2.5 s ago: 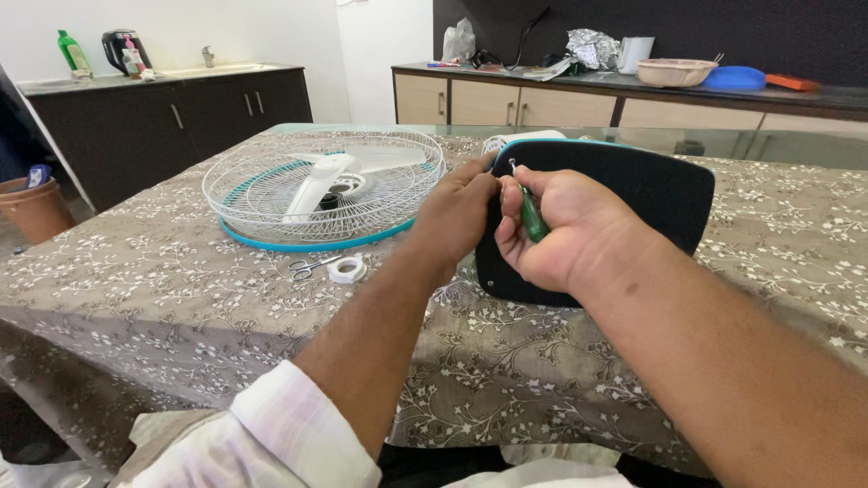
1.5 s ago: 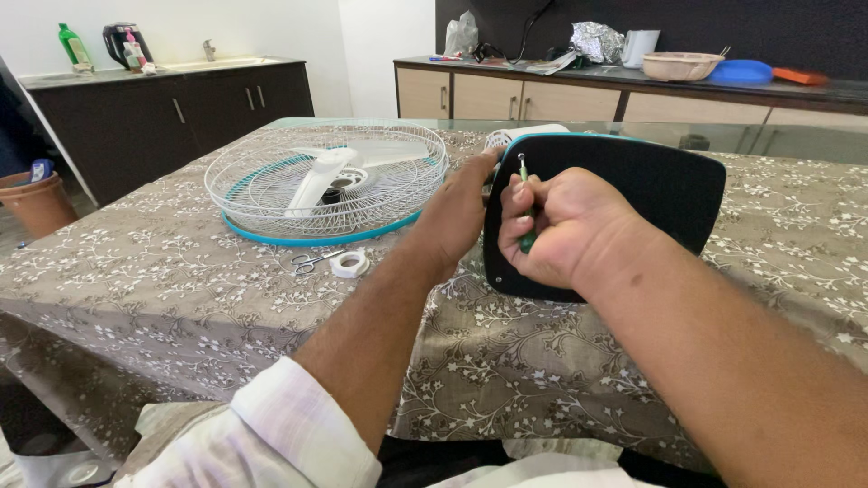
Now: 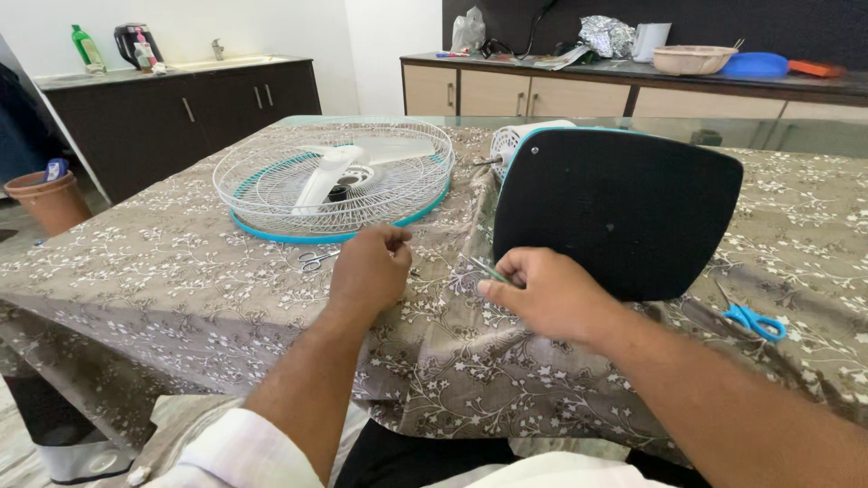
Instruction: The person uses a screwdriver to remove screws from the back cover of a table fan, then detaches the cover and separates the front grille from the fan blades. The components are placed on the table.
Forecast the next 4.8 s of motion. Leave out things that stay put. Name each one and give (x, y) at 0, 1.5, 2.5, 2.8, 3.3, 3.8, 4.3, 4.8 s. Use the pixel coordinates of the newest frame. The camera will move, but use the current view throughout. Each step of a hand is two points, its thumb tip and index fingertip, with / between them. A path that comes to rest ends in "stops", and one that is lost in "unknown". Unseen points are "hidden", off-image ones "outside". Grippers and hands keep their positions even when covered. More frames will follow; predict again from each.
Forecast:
green-handled screwdriver: (494, 274) (426, 262) stops
table fan body with black base: (613, 214) (613, 214) (613, 214) (613, 214) (605, 211) (596, 211) stops
left hand: (405, 249)/(404, 236) (408, 262)/(404, 264) (412, 241)/(399, 262) (442, 231)/(425, 232) (513, 260)/(480, 235) (504, 257)/(473, 230) stops
right hand: (485, 291)/(499, 291) (441, 292)/(437, 274) (538, 291)/(545, 288) (663, 274)/(672, 273) (656, 297)/(677, 299) (654, 300)/(663, 299) (661, 295)/(672, 292) (660, 300)/(666, 302)

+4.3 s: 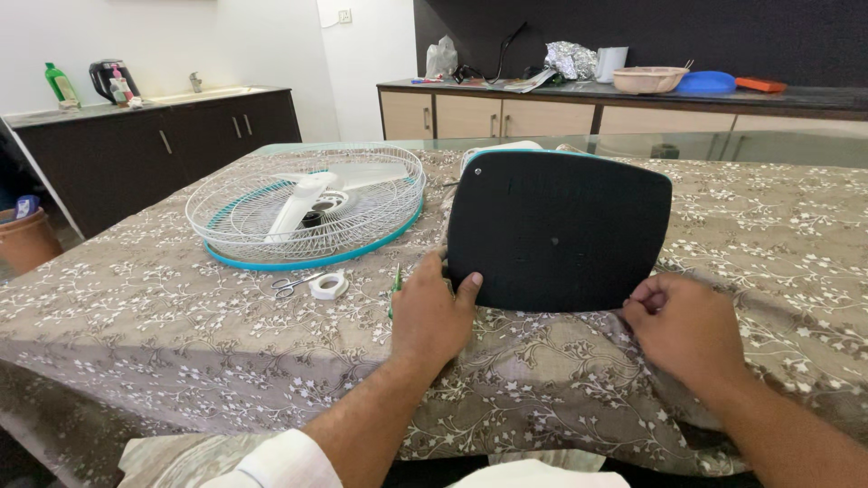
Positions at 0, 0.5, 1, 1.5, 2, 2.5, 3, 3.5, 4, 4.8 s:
green-handled screwdriver: (397, 283) (397, 283) (397, 283) (397, 283) (397, 283) (393, 284) (390, 285) (376, 260) (531, 241) (657, 336)
left hand: (476, 278)/(446, 252) (474, 279)/(443, 254) (475, 278)/(445, 253) (473, 280)/(444, 255) (465, 277)/(444, 255) (458, 261)/(424, 228) (397, 299)/(371, 300) (362, 281)/(353, 285) (508, 267)/(518, 277) (597, 313)/(620, 324)
right hand: (627, 309)/(638, 305) (627, 313)/(633, 315) (623, 319)/(627, 318) (629, 314)/(638, 268) (618, 314)/(614, 276) (622, 314)/(637, 273) (640, 311)/(639, 301) (649, 304)/(649, 294) (648, 266)/(622, 281) (651, 356)/(655, 330)

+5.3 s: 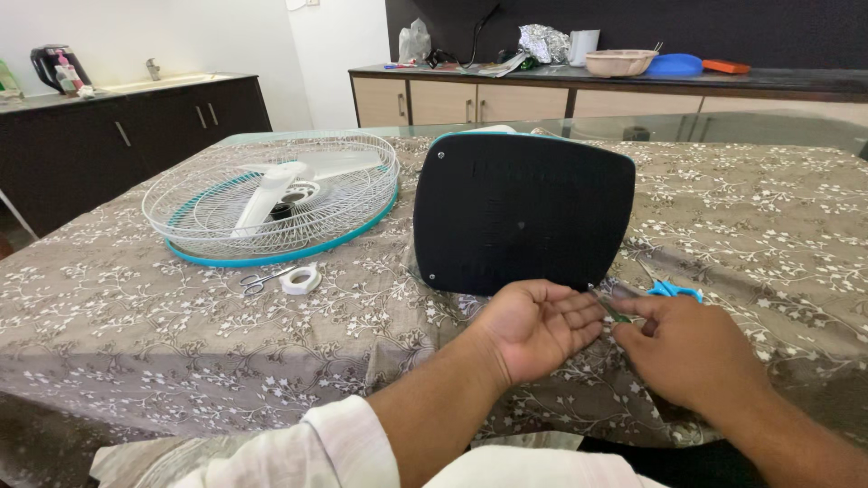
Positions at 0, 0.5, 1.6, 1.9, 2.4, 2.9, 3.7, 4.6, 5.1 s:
green-handled screwdriver: (617, 314) (616, 309) (623, 306) (624, 296) (618, 292) (611, 289) (622, 299) (612, 287) (610, 287)
left hand: (563, 290)/(596, 301) (561, 287)/(591, 298) (451, 207)/(367, 168) (444, 257)/(434, 238) (447, 253)/(435, 232) (443, 254)/(434, 234) (447, 253)/(436, 234) stops
right hand: (614, 332)/(614, 306) (617, 329)/(616, 304) (621, 322)/(638, 314) (626, 311)/(636, 331) (617, 302)/(631, 304) (623, 279)/(632, 299) (620, 306)/(634, 299) (615, 293)/(636, 307) (622, 303)/(628, 294)

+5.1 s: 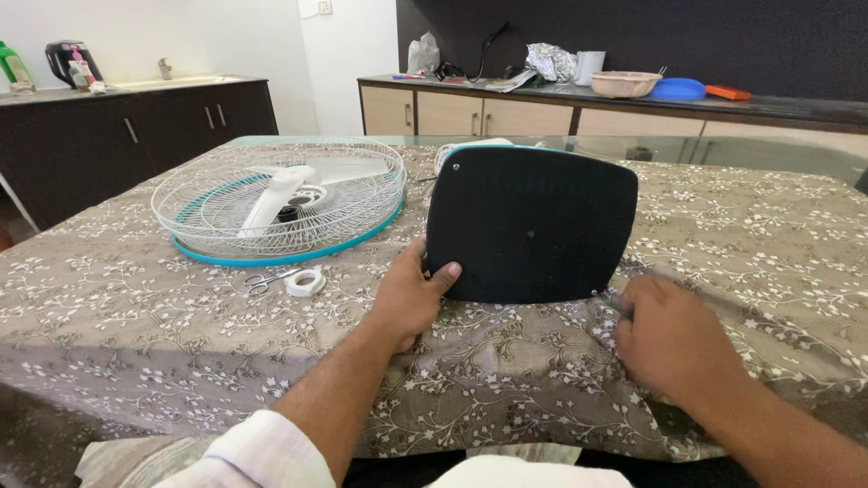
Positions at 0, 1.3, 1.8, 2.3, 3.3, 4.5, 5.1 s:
green-handled screwdriver: (617, 306) (612, 299) (621, 305) (613, 305) (624, 321) (639, 332) (644, 319)
right hand: (627, 322)/(633, 314) (623, 309)/(625, 315) (616, 316)/(626, 313) (615, 307)/(613, 318) (620, 301)/(612, 305) (614, 311)/(621, 295) (626, 295)/(616, 296)

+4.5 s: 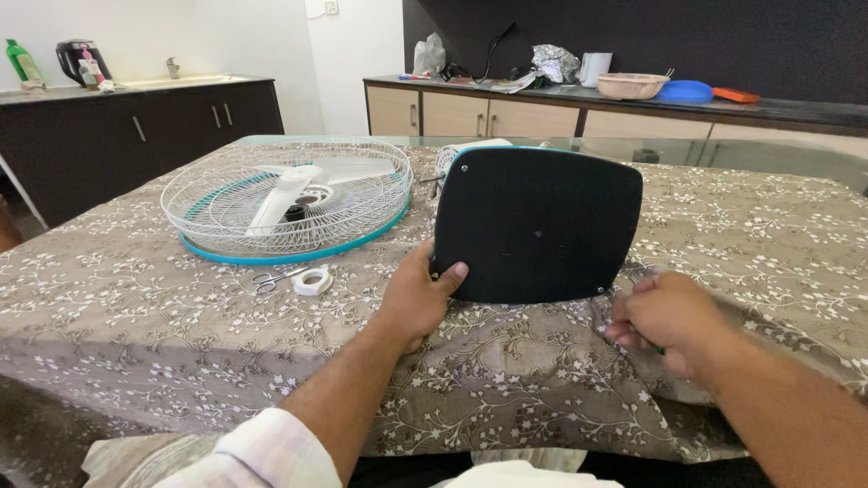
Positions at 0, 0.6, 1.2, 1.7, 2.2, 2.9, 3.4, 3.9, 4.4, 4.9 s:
green-handled screwdriver: (643, 333) (648, 321) (628, 281) (619, 321) (612, 307) (583, 271) (565, 293) (572, 289) (571, 292) (579, 287)
left hand: (465, 266)/(459, 244) (467, 266)/(461, 240) (467, 266)/(460, 241) (464, 266)/(453, 244) (464, 266)/(459, 240) (462, 267)/(439, 237) (367, 282)/(358, 280) (367, 292)/(365, 291) (369, 295)/(367, 295) (423, 274)/(422, 278)
right hand: (618, 313)/(625, 297) (631, 296)/(620, 297) (629, 300)/(631, 292) (622, 317)/(627, 326) (627, 311)/(634, 323) (556, 282)/(565, 305) (538, 313)/(561, 320) (542, 307)/(561, 317) (542, 308)/(562, 317) (549, 306)/(559, 313)

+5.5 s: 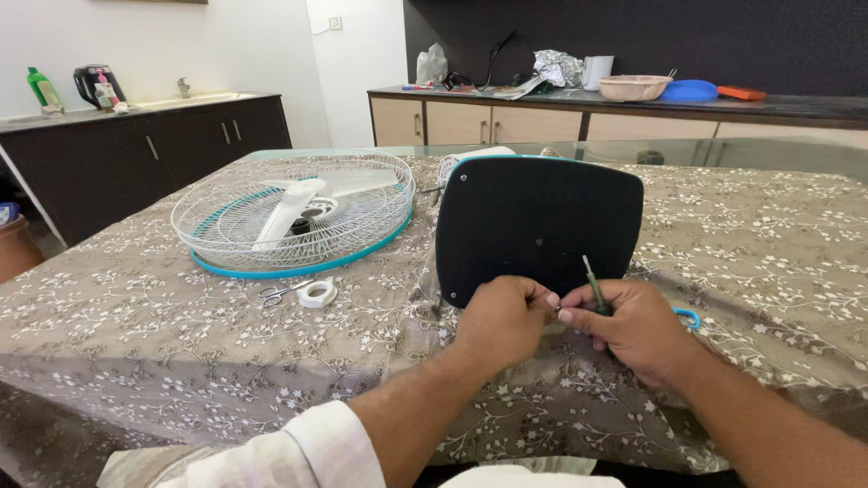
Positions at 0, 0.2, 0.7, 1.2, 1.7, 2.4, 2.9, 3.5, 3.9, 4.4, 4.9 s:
green-handled screwdriver: (597, 290) (588, 294) (668, 290) (660, 289) (655, 286) (640, 201) (629, 187) (633, 220) (626, 211) (610, 218) (611, 222)
table fan body with black base: (538, 232) (538, 232) (536, 233) (505, 238) (506, 253) (500, 244) stops
small silver screw: (557, 308) (555, 313) hidden hidden hidden (589, 209) (584, 204) (588, 201) stops
left hand: (556, 296)/(547, 307) (555, 305)/(549, 325) (459, 259)/(415, 239) (407, 242)/(405, 236) (583, 181)/(565, 117) (583, 221)/(554, 175) (581, 218)/(553, 177) (582, 209)/(555, 177) stops
right hand: (561, 316)/(557, 309) (560, 322)/(558, 318) (651, 257)/(655, 268) (640, 264)/(646, 273) (626, 268)/(631, 273) (596, 211)/(597, 212) (586, 202)/(592, 209) (596, 196)/(606, 219) (625, 226)/(622, 221) (618, 233)/(621, 232) (618, 236)/(632, 238)

